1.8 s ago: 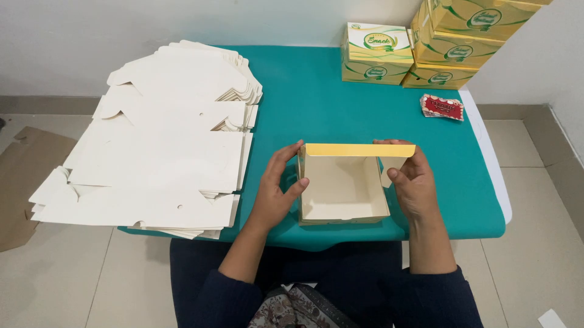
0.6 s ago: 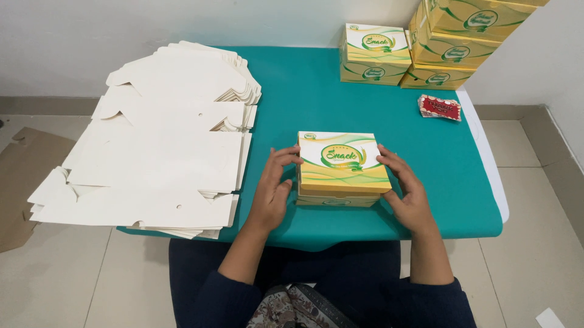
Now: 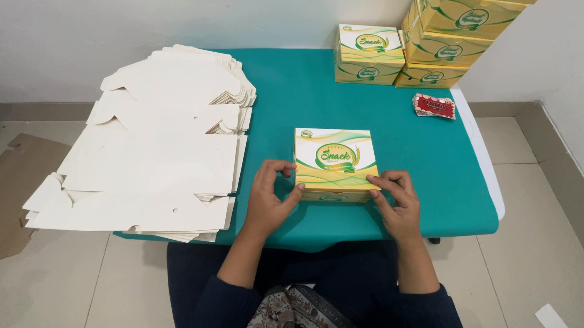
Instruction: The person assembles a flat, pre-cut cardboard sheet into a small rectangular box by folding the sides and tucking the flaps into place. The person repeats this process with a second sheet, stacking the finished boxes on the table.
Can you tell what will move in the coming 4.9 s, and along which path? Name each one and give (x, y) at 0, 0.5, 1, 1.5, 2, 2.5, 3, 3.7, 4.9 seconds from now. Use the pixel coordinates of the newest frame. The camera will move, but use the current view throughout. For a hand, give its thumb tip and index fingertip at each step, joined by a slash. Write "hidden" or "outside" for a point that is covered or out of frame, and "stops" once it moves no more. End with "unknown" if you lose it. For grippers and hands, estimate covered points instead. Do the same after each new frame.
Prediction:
yellow snack box: (336, 165) (337, 162) (337, 161) (337, 161) (379, 61) (375, 25) (379, 15) (371, 18) (371, 18)
left hand: (304, 184)/(294, 168) (304, 183)/(299, 164) (305, 182)/(293, 147) (299, 187)/(273, 152) (323, 202)/(309, 161) (329, 204)/(319, 165) (329, 205)/(319, 166) (330, 251)/(332, 194) (302, 264)/(314, 252)
right hand: (374, 189)/(370, 176) (374, 189)/(370, 180) (368, 192)/(366, 184) (365, 200)/(367, 190) (411, 90)/(423, 86) (406, 41)/(417, 34) (400, 51)/(412, 33) (344, 172)/(351, 161) (340, 171)/(347, 157)

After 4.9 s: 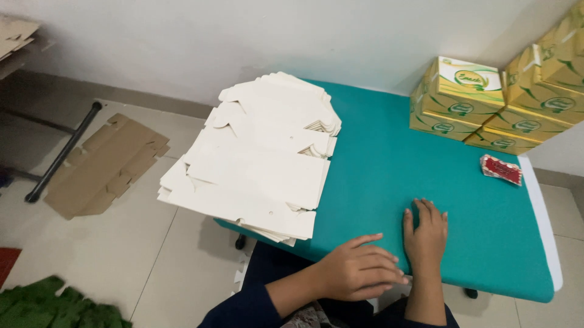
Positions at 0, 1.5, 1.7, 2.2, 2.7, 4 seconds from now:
pre-cut cardboard box sheet: (260, 157) (389, 193) (400, 196) stops
left hand: (392, 286)/(405, 279) (356, 243)/(360, 246) (371, 237)/(374, 235) (362, 214)/(365, 206) (379, 269)/(388, 242) (379, 274)/(370, 246)
right hand: (409, 212)/(416, 201) (497, 277)/(493, 271) (497, 270)/(495, 263) (444, 248)/(466, 240) (386, 254)/(391, 242) (402, 263)/(407, 236)

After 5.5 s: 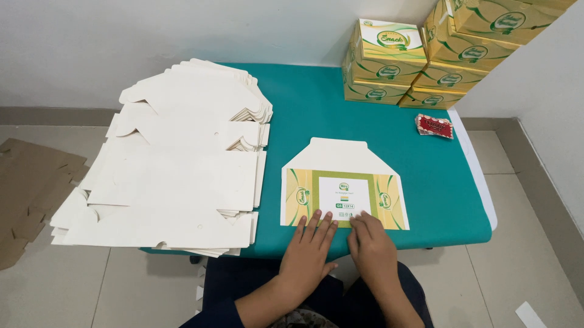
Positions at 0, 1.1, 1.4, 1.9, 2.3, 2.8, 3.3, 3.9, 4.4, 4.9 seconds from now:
pre-cut cardboard box sheet: (343, 190) (343, 189) (346, 188) (363, 200) (386, 213) (349, 174) (343, 176) (343, 176) (349, 175) (348, 175)
left hand: (337, 266)/(338, 221) (325, 263)/(320, 225) (320, 250)/(289, 202) (309, 236)/(315, 219) (313, 249)/(322, 238) (310, 197)/(305, 173) (339, 258)/(333, 222) (336, 247)/(333, 220) (340, 253)/(334, 217) (336, 265)/(332, 220)
right hand: (352, 230)/(351, 220) (381, 234)/(377, 228) (382, 237)/(401, 218) (421, 239)/(420, 233) (453, 245)/(452, 238) (347, 232)/(345, 208) (337, 228)/(334, 222) (335, 228)/(334, 220) (365, 227)/(366, 215) (362, 228)/(357, 220)

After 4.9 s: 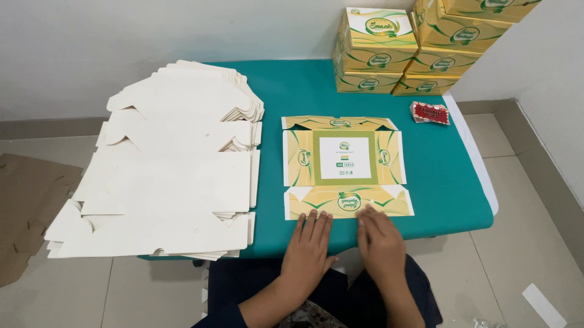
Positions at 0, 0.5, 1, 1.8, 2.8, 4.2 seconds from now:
pre-cut cardboard box sheet: (345, 169) (346, 167) (350, 166) (404, 177) (372, 182) (371, 180)
left hand: (338, 260)/(332, 215) (342, 264)/(332, 218) (342, 261)/(333, 217) (317, 227)/(305, 197) (302, 209)/(294, 184) (319, 256)/(310, 216)
right hand: (362, 222)/(356, 214) (403, 162)/(414, 151) (405, 153)/(408, 142) (395, 226)/(384, 216) (323, 239)/(316, 222) (316, 237)/(310, 218)

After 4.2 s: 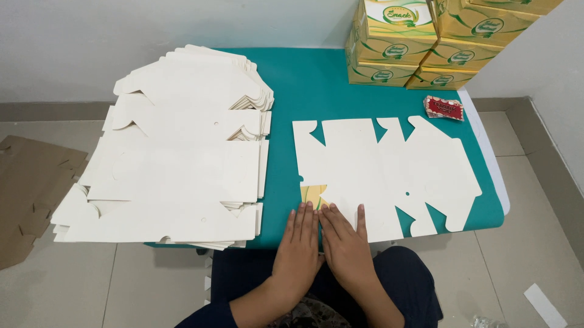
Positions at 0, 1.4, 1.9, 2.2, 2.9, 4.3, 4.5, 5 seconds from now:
left hand: (326, 250)/(318, 210) (351, 248)/(344, 201) (347, 245)/(335, 200) (341, 236)/(336, 202) (344, 248)/(324, 204) (368, 246)/(377, 207) (366, 239)/(377, 207) (365, 241)/(378, 207)
right hand: (324, 231)/(318, 212) (359, 213)/(366, 191) (379, 215)/(378, 201) (342, 222)/(340, 203) (363, 222)/(365, 203) (401, 218)/(392, 215) (390, 218)/(384, 215) (389, 221)/(381, 219)

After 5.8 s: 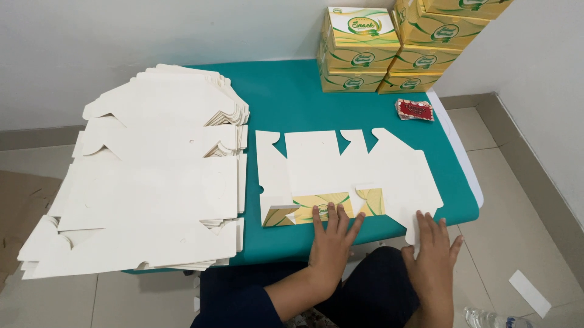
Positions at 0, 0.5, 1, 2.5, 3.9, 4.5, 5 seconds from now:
pre-cut cardboard box sheet: (349, 179) (350, 177) (350, 178) (351, 187) (347, 173) (362, 195) (373, 197)
left hand: (352, 255)/(364, 213) (353, 254)/(364, 212) (353, 254)/(364, 212) (323, 222)/(315, 208) (315, 253)/(318, 250) (291, 249)/(296, 242) (289, 224)/(287, 205)
right hand: (411, 249)/(420, 214) (402, 206)/(415, 200) (403, 213)/(399, 209) (342, 271)/(338, 268) (371, 243)/(370, 241) (375, 265)/(372, 251) (336, 233)/(329, 226)

